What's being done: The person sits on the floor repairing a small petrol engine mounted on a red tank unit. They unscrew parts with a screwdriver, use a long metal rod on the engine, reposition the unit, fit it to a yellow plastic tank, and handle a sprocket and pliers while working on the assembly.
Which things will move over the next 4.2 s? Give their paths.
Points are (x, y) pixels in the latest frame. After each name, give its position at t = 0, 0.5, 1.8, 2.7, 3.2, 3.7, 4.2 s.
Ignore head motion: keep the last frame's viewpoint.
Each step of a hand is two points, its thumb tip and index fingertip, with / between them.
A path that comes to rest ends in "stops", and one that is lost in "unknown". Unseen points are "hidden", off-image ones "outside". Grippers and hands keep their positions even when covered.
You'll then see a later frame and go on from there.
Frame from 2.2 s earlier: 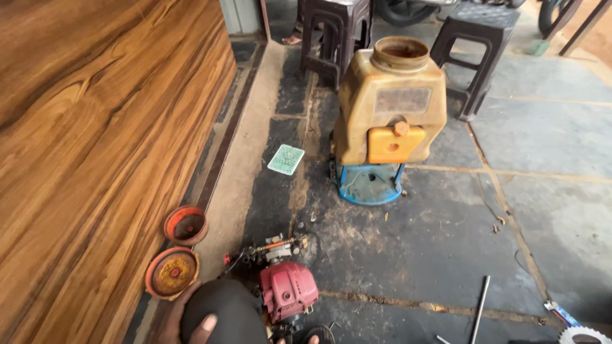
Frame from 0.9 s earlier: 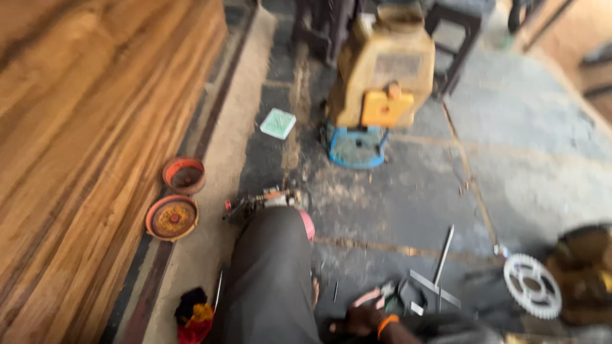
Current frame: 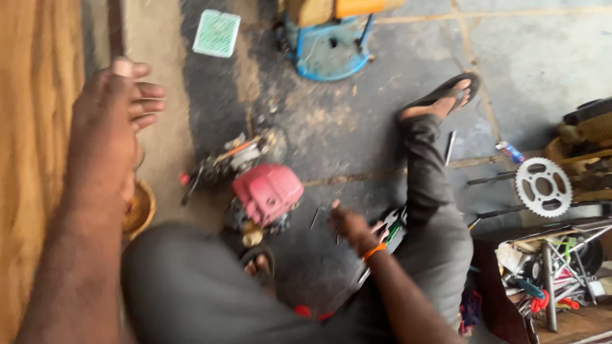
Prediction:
small petrol engine with red cover and metal pump: (258, 186) (258, 186) (256, 216) (292, 195) (318, 174) (318, 174) (315, 169)
left hand: (133, 88)/(153, 92) (268, 120)/(255, 112) (238, 191)/(232, 184) (266, 181)/(259, 186) (306, 176)/(283, 136) (308, 178)/(296, 135) (303, 173)/(298, 129)
right hand: (335, 198)/(327, 210) (321, 198)/(318, 208) (373, 59)/(371, 47) (378, 183)/(373, 195) (384, 184)/(380, 195) (376, 164)/(373, 159) (334, 134)/(332, 126)

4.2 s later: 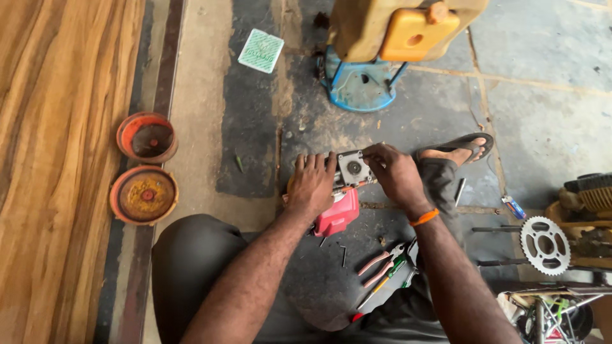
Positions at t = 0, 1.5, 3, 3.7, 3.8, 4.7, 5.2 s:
left hand: (327, 193)/(331, 151) (322, 179)/(318, 140) (327, 183)/(317, 138) (323, 182)/(316, 138) (323, 184)/(316, 139) stops
right hand: (367, 162)/(366, 154) (334, 165)/(344, 162) (430, 110)/(403, 108) (334, 165)/(339, 155) (334, 166)/(341, 158) (332, 171)/(343, 168) (329, 169)/(343, 165)

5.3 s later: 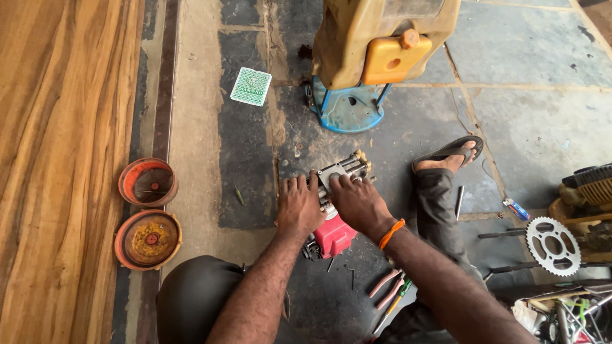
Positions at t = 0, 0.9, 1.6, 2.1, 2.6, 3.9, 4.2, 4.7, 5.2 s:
long metal T-handle socket wrench: hidden hidden hidden (452, 334) outside (444, 179) (393, 160) (376, 160) (364, 163)
left hand: (324, 214)/(310, 169) (323, 210)/(310, 166) (322, 212)/(311, 170) (325, 211)/(310, 178) (319, 206)/(318, 177) (335, 211)/(310, 171) (335, 209)/(311, 174) (338, 209)/(311, 172) (339, 213)/(311, 171)
right hand: (325, 195)/(334, 185) (330, 195)/(333, 181) (337, 192)/(348, 190) (437, 314)/(440, 299) (448, 339)/(451, 342) (568, 122)/(483, 147) (490, 94)/(427, 119) (459, 109)/(407, 123) (377, 162)/(385, 123)

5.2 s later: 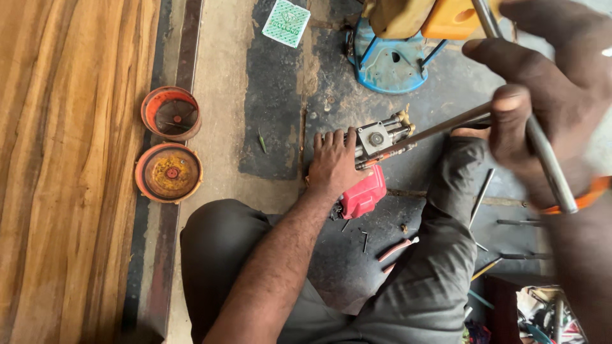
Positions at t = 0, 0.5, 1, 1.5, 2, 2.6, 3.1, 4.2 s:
small petrol engine with red cover and metal pump: (365, 172) (366, 172) (367, 172) (369, 173) (367, 169) (361, 177) (365, 180) (372, 186)
long metal T-handle socket wrench: (469, 118) (472, 104) (489, 104) (490, 114) (470, 114) (485, 122) (485, 139) outside
left hand: (372, 175)/(349, 127) (375, 169)/(345, 126) (376, 168)/(344, 128) (384, 166)/(349, 126) (382, 161)/(348, 125) (373, 178)/(362, 124) (375, 180)/(364, 129) (381, 177)/(365, 135)
right hand: (481, 120)/(497, 73) (494, 75)/(533, 63) (573, 30)/(572, 43) outside/(539, 92) (596, 45)/(494, 89) (500, 109)/(536, 50) (482, 104)/(527, 111) outside

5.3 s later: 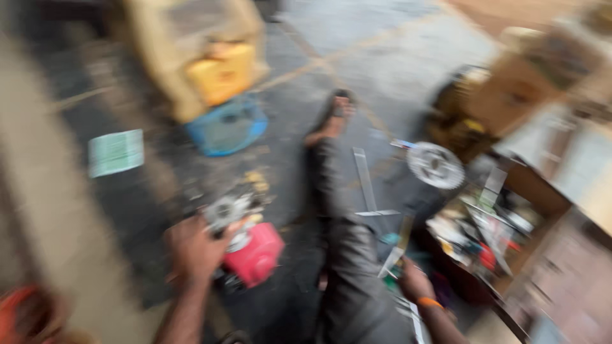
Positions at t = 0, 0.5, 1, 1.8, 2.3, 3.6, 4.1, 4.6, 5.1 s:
small petrol engine with red cover and metal pump: (239, 239) (233, 237) (235, 235) (234, 235) (236, 234) (274, 276) (266, 279) (259, 270) (262, 270)
left hand: (235, 228)/(209, 221) (233, 218)/(197, 204) (235, 217)/(196, 203) (235, 218)/(196, 204) (234, 220)/(196, 204) (229, 240)/(224, 260) (225, 239)/(214, 262) (197, 159)/(185, 157) (197, 189)/(188, 188)

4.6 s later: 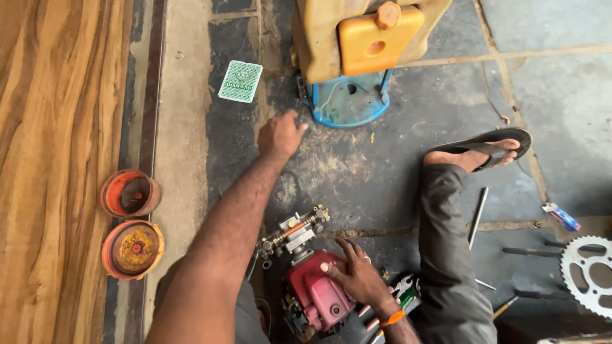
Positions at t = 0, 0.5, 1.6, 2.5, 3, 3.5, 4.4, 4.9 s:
small petrol engine with red cover and metal pump: (310, 271) (312, 270) (312, 272) (311, 272) (325, 275) (325, 262) (309, 248) (302, 252)
yellow plastic sprayer tank on blue base: (363, 42) (363, 42) (363, 42) (363, 42) (363, 42) (363, 42) (386, 19) (389, 99)
left hand: (304, 128)/(294, 120) (291, 150)/(285, 145) (221, 228)/(210, 229) outside unknown
right hand: (323, 268)/(339, 238) (337, 249)/(346, 239) (325, 241)/(335, 229) (325, 248)/(335, 229) (329, 249)/(340, 229) (332, 255)/(345, 233) (316, 244)/(329, 226) (313, 239)/(325, 224)

